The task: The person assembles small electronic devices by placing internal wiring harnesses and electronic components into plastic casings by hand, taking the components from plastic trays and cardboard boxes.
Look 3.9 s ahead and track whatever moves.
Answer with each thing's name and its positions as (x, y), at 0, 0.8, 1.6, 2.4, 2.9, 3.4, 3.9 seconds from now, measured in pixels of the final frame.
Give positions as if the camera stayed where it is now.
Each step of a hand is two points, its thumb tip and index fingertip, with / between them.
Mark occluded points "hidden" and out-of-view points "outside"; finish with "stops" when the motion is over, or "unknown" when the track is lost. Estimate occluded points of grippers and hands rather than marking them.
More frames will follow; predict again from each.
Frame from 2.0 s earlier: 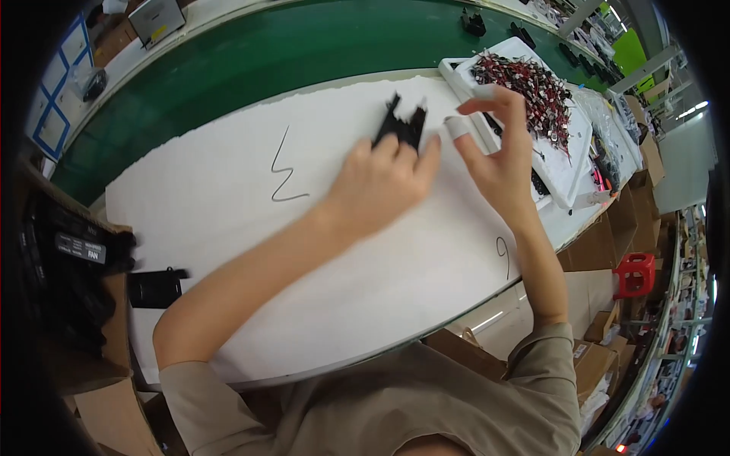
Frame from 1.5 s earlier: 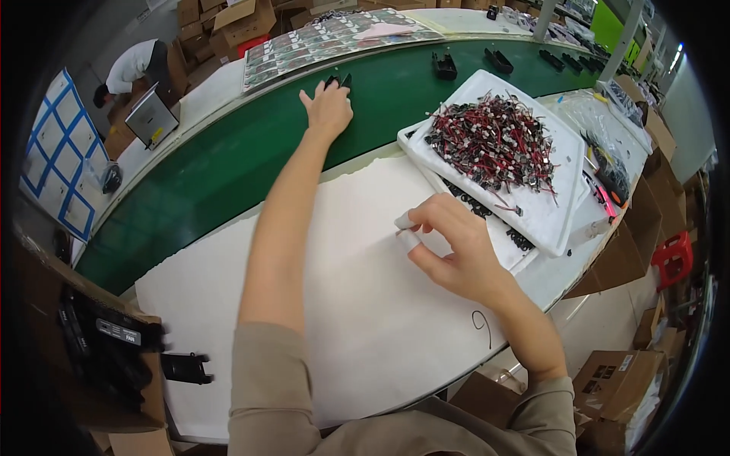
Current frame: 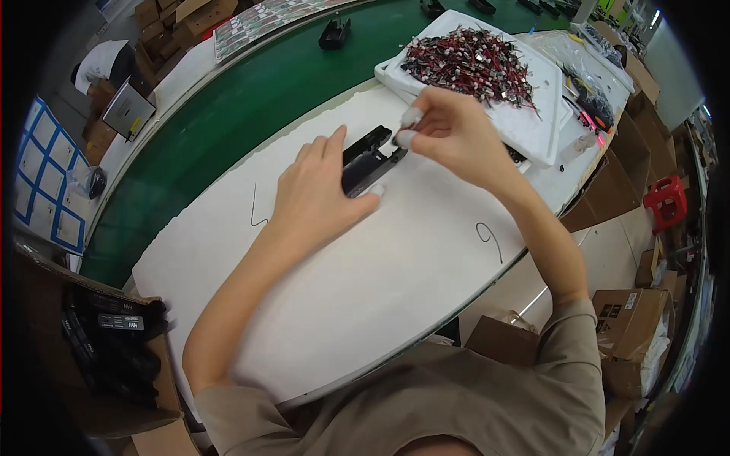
black plastic casing: (367, 163) (370, 180) (376, 182) (378, 186) (340, 71) (383, 17) (383, 17)
small component with red wires: (398, 140) (389, 146) (387, 152) hidden hidden hidden hidden
left hand: (367, 191)/(343, 128) (386, 224)/(365, 185) (386, 227)/(371, 188) (385, 230)/(373, 187) (356, 95)/(336, 87) (295, 87)/(283, 59) (164, 324)/(145, 281)
right hand: (408, 136)/(416, 124) (393, 148)/(396, 120) (396, 152)/(386, 130) (413, 152)/(378, 144) (427, 152)/(405, 129) (428, 166)/(414, 150) (508, 108)/(501, 90)

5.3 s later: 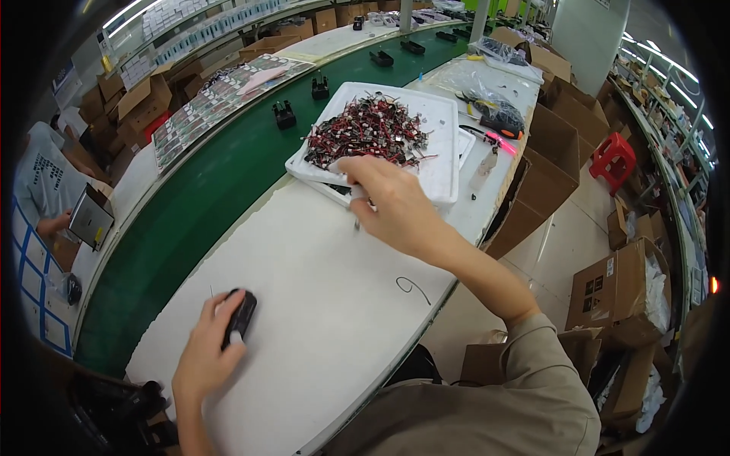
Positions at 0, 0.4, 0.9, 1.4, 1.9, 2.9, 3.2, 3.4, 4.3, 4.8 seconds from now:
black plastic casing: (240, 316) (268, 257) (259, 261) (262, 273) (268, 274) (274, 280) (279, 281) (283, 283) (265, 127) (268, 135)
small component with red wires: hidden hidden (332, 263) (303, 239) (305, 245) hidden hidden hidden hidden hidden
left hand: (233, 341)/(239, 292) (268, 261)/(269, 238) (281, 277)/(259, 238) (298, 281)/(278, 246) (306, 287)/(280, 250) (307, 289)/(286, 249) (311, 302)/(286, 249) (314, 302)/(288, 247) (282, 135)/(255, 138) (212, 347)/(185, 321)
right hand: (365, 193)/(346, 167) (340, 263)/(308, 244) (347, 256)/(336, 255) (315, 235)/(306, 226) (311, 240)/(305, 222) (304, 241)/(288, 224) (306, 246)/(300, 218) (307, 243)/(296, 222) (327, 235)/(315, 219) (359, 194)/(351, 173)

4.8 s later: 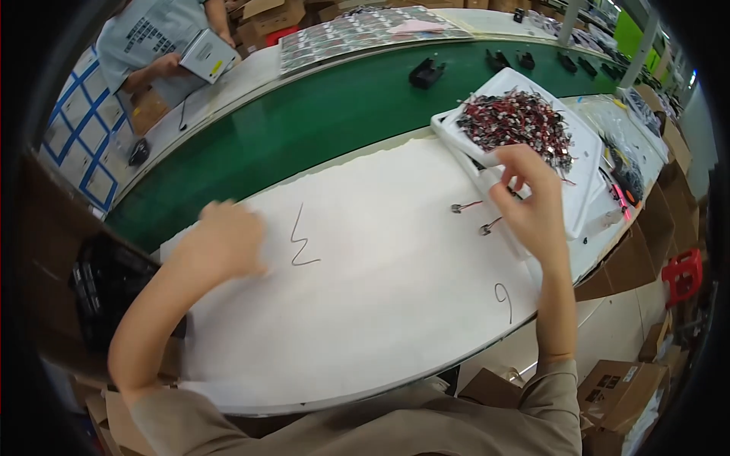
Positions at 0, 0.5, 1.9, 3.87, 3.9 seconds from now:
black plastic casing: hidden hidden (386, 179) (392, 194) (392, 195)
small component with red wires: (460, 207) (460, 207) (444, 172) hidden hidden
left hand: (265, 267)/(247, 230) (180, 307)/(170, 268) (363, 187)/(378, 188) (406, 226)/(393, 202) (405, 225)/(391, 203)
right hand: (496, 184)/(498, 161) (507, 188)/(494, 169) (448, 176)/(451, 165) (426, 157)/(408, 137) (423, 157)/(407, 137)

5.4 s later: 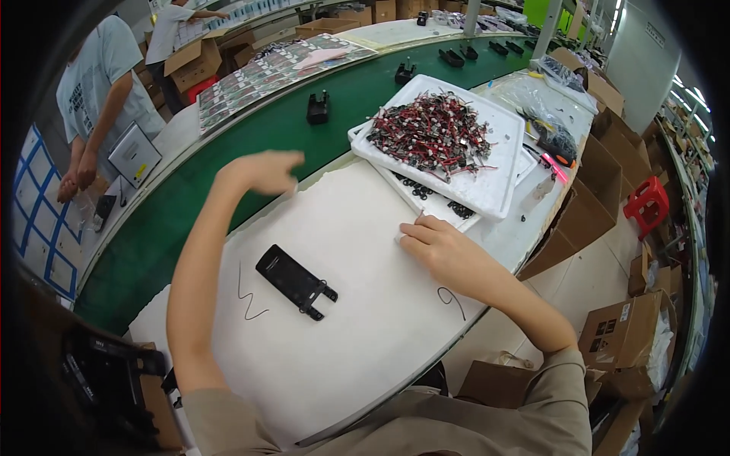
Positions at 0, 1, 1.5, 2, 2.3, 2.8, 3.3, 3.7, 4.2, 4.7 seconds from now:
black plastic casing: (294, 280) (358, 177) (353, 197) (357, 197) (360, 197) (362, 196) (339, 187) (306, 134) (343, 104) (343, 104)
black plastic casing: (171, 383) (171, 383) (171, 383) (171, 383) (171, 383) (171, 383) (171, 383) (171, 383) (171, 383) (188, 370)
small component with red wires: hidden (377, 143) (373, 176) (377, 172) hidden hidden hidden hidden hidden hidden
left hand: (290, 193)/(298, 163) (371, 204)/(346, 170) (378, 220)/(362, 176) (381, 226)/(372, 169) (382, 233)/(376, 169) (383, 231)/(371, 165) (354, 217)/(354, 168) (301, 128)/(298, 140) (285, 185)/(276, 160) (193, 391)/(171, 355)
right hand: (426, 255)/(414, 244) (389, 154)/(380, 144) (383, 180)/(381, 167) (384, 175)/(393, 150) (385, 178)/(394, 153) (380, 177)/(389, 155) (372, 177)/(375, 137) (446, 132)/(447, 126) (420, 150)/(423, 141) (437, 119)/(441, 114)

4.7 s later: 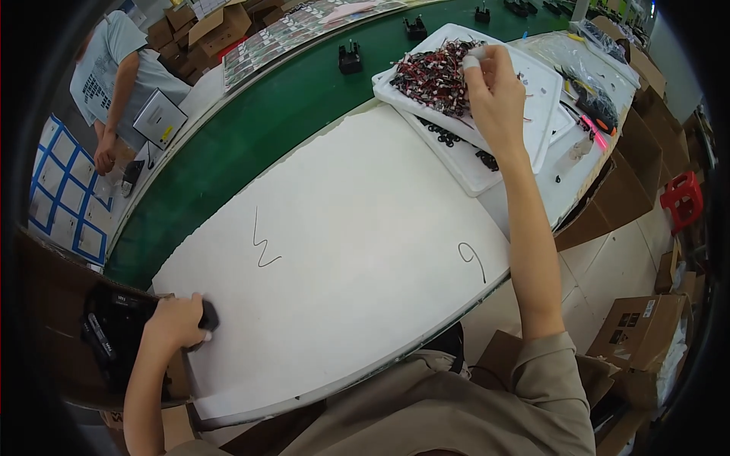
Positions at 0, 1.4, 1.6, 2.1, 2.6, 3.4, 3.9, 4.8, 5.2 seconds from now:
black plastic casing: (206, 316) (356, 168) (362, 155) (369, 164) (370, 169) (373, 169) (359, 156) (368, 45) (368, 45)
small component with red wires: (472, 57) (396, 118) (389, 128) (393, 141) hidden hidden hidden hidden hidden
left hand: (210, 337)/(193, 301) (383, 202)/(361, 151) (381, 206)/(386, 172) (388, 217)/(392, 187) (391, 214)/(403, 181) (394, 209)/(389, 189) (379, 198)/(373, 180) (292, 159)/(288, 120) (198, 378)/(173, 308)
right hand: (467, 65)/(472, 61) (401, 121)/(399, 111) (402, 128)/(394, 117) (401, 139)/(391, 108) (395, 140)/(372, 125) (401, 141)/(392, 118) (388, 143)/(385, 105) (431, 140)/(422, 124) (451, 132)/(434, 118)

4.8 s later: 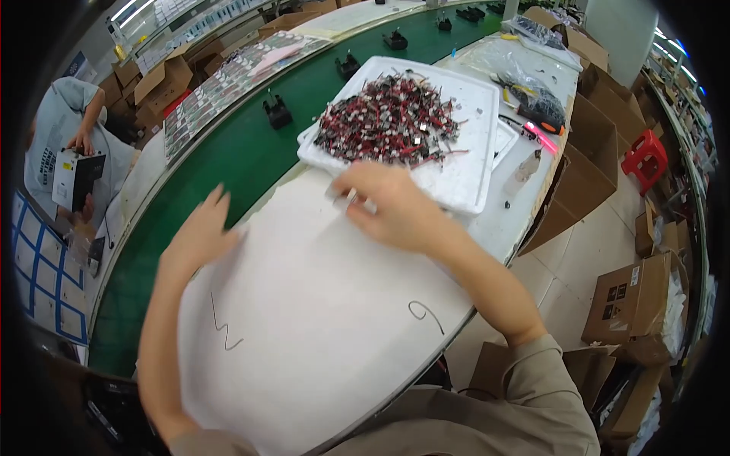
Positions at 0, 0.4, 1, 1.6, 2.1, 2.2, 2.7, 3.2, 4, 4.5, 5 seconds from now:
black plastic casing: (155, 403) (155, 407) (282, 289) (280, 237) (310, 239) (309, 241) (316, 239) (320, 242) (327, 242) (263, 193) (274, 109)
small component with red wires: (346, 201) (355, 190) (321, 195) (347, 216) (314, 210) (314, 210) hidden hidden hidden hidden hidden
left hand: (232, 233)/(221, 192) (202, 452)/(160, 390) (280, 341)/(289, 286) (288, 258)/(264, 214) (319, 257)/(290, 215) (322, 258)/(293, 222) (326, 264)/(299, 225) (332, 267)/(302, 226) (338, 277)/(305, 222) (277, 218)/(243, 182) (287, 120)/(249, 113)
right hand: (358, 200)/(345, 187) (379, 184)/(358, 174) (334, 198)/(316, 190) (362, 214)/(348, 212) (318, 213)/(313, 201) (320, 213)/(315, 199) (325, 214)/(317, 194) (324, 215)/(312, 201) (323, 215)/(312, 200) (289, 229)/(290, 175) (303, 238)/(294, 220)

